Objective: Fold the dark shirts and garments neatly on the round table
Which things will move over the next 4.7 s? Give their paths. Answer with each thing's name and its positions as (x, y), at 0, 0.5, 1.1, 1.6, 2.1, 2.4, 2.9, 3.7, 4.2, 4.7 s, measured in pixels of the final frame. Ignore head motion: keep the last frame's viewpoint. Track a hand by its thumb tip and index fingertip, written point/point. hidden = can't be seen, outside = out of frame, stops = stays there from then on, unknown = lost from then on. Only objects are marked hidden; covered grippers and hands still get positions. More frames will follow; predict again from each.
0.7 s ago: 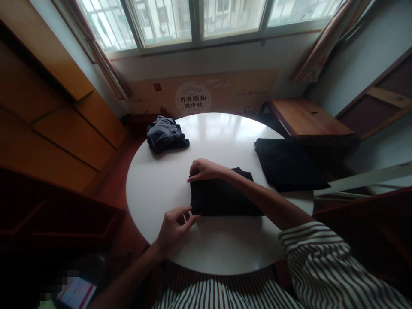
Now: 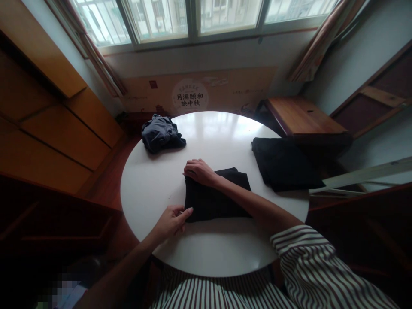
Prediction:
black folded garment: (216, 198) (219, 197) (222, 192) (222, 167) (219, 188) (219, 190) (225, 187) (220, 191) stops
left hand: (196, 208)/(186, 220) (194, 192)/(186, 181) (208, 178)/(205, 170) (191, 181)/(201, 182) (195, 203)/(202, 201) (190, 203)/(196, 202) (190, 173)/(197, 171) (191, 182)/(196, 180) (183, 189)/(189, 189) (200, 202)/(190, 204)
right hand: (182, 174)/(185, 176) (234, 181)/(236, 169) (235, 184)/(223, 164) (247, 169)/(237, 164) (245, 201)/(239, 199) (243, 206)/(244, 209) (183, 198)/(190, 192) (202, 181)/(196, 178) (207, 176)/(198, 168) (207, 176)/(199, 169)

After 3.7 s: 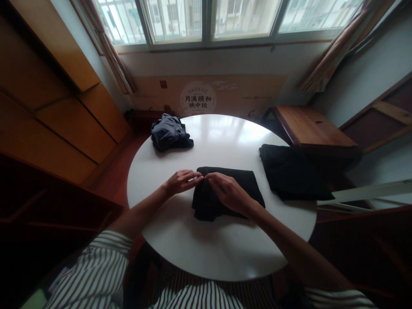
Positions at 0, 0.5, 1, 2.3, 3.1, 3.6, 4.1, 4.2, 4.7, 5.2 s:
left hand: (198, 182)/(202, 181) (190, 189)/(195, 189) (205, 203)/(195, 204) (186, 200)/(193, 191) (192, 195)/(201, 190) (188, 203)/(193, 207) (192, 176)/(197, 173) stops
right hand: (210, 182)/(204, 179) (213, 177)/(204, 169) (213, 178)/(206, 170) (217, 174)/(221, 172) (231, 202)/(232, 201) (254, 209)/(245, 214) (257, 206)/(245, 208) (259, 209)/(248, 214) (214, 209)/(222, 206) (193, 210)/(193, 210)

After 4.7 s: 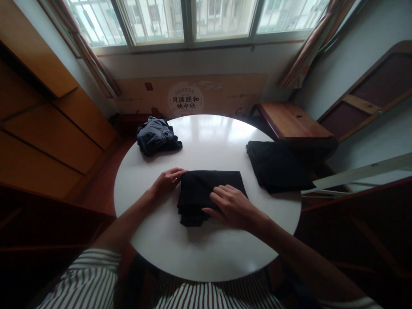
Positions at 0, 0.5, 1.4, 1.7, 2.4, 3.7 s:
black folded garment: (210, 194) (212, 194) (217, 197) (217, 199) (245, 212) (290, 164)
left hand: (182, 177)/(189, 174) (181, 176)/(189, 173) (203, 226)/(210, 201) (198, 220)/(208, 211) (209, 170)/(203, 164) (265, 130)/(262, 130)
right hand: (204, 211)/(213, 206) (185, 214)/(185, 213) (209, 176)/(210, 168) (206, 188)/(201, 174) (250, 197)/(254, 173) (298, 168)/(314, 144)

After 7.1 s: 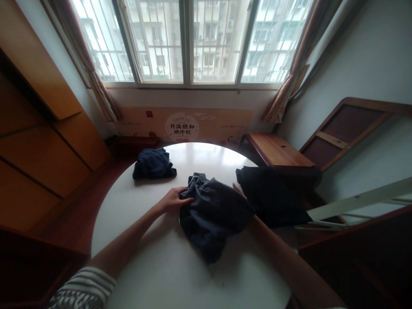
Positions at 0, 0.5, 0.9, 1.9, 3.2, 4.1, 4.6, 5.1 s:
gray polo shirt: (212, 213) (199, 204) (206, 205) (192, 221) (190, 210) (191, 225) (191, 231) (194, 200)
left hand: (194, 199)/(191, 194) (198, 214)/(198, 214) (189, 193)/(185, 184) (147, 155)/(151, 153) (147, 207)/(152, 200) (183, 180)/(181, 179) (182, 186)/(186, 177) (180, 140)/(182, 133)
right hand: (231, 183)/(222, 194) (212, 214)/(208, 190) (230, 182)/(220, 189) (229, 152)/(226, 145) (243, 250)/(228, 250) (241, 191)/(236, 194) (216, 210)/(217, 199) (225, 142)/(225, 140)

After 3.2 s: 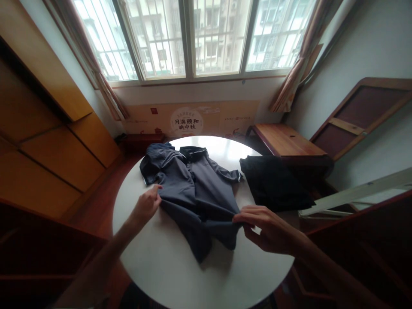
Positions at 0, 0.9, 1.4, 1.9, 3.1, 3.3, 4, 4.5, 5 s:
gray polo shirt: (196, 196) (198, 211) (199, 216) (201, 189) (204, 217) (204, 219) (201, 214) (201, 221) (208, 213)
left hand: (158, 195)/(162, 189) (190, 171)/(187, 170) (188, 176)/(192, 168) (185, 133)/(186, 126) (141, 254)/(147, 255) (150, 201)/(150, 203) (131, 147)/(130, 146) (179, 164)/(179, 164) (194, 161)/(189, 157)
right hand: (245, 227)/(231, 227) (244, 178)/(240, 181) (220, 196)/(222, 187) (228, 133)/(229, 131) (259, 254)/(252, 261) (236, 233)/(229, 238) (160, 278)/(147, 250) (194, 185)/(192, 180) (208, 168)/(212, 162)

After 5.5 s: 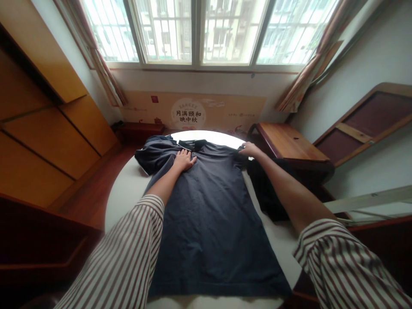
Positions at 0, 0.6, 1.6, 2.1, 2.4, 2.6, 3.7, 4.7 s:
gray polo shirt: (209, 213) (208, 212) (212, 208) (210, 208) (210, 208) (210, 208) (201, 208) (201, 213)
left hand: (196, 157)/(190, 152) (196, 157)/(191, 152) (196, 157)/(191, 152) (196, 157)/(191, 152) (196, 157)/(191, 152) (196, 156)/(192, 153) (157, 149)/(157, 140) (156, 275)/(162, 247)
right hand: (239, 154)/(240, 151) (239, 151)/(247, 149) (236, 151)/(239, 145) (225, 150)/(227, 149) (205, 168)/(208, 160) (206, 169)/(209, 160) (154, 284)/(145, 248) (262, 285)/(235, 264)

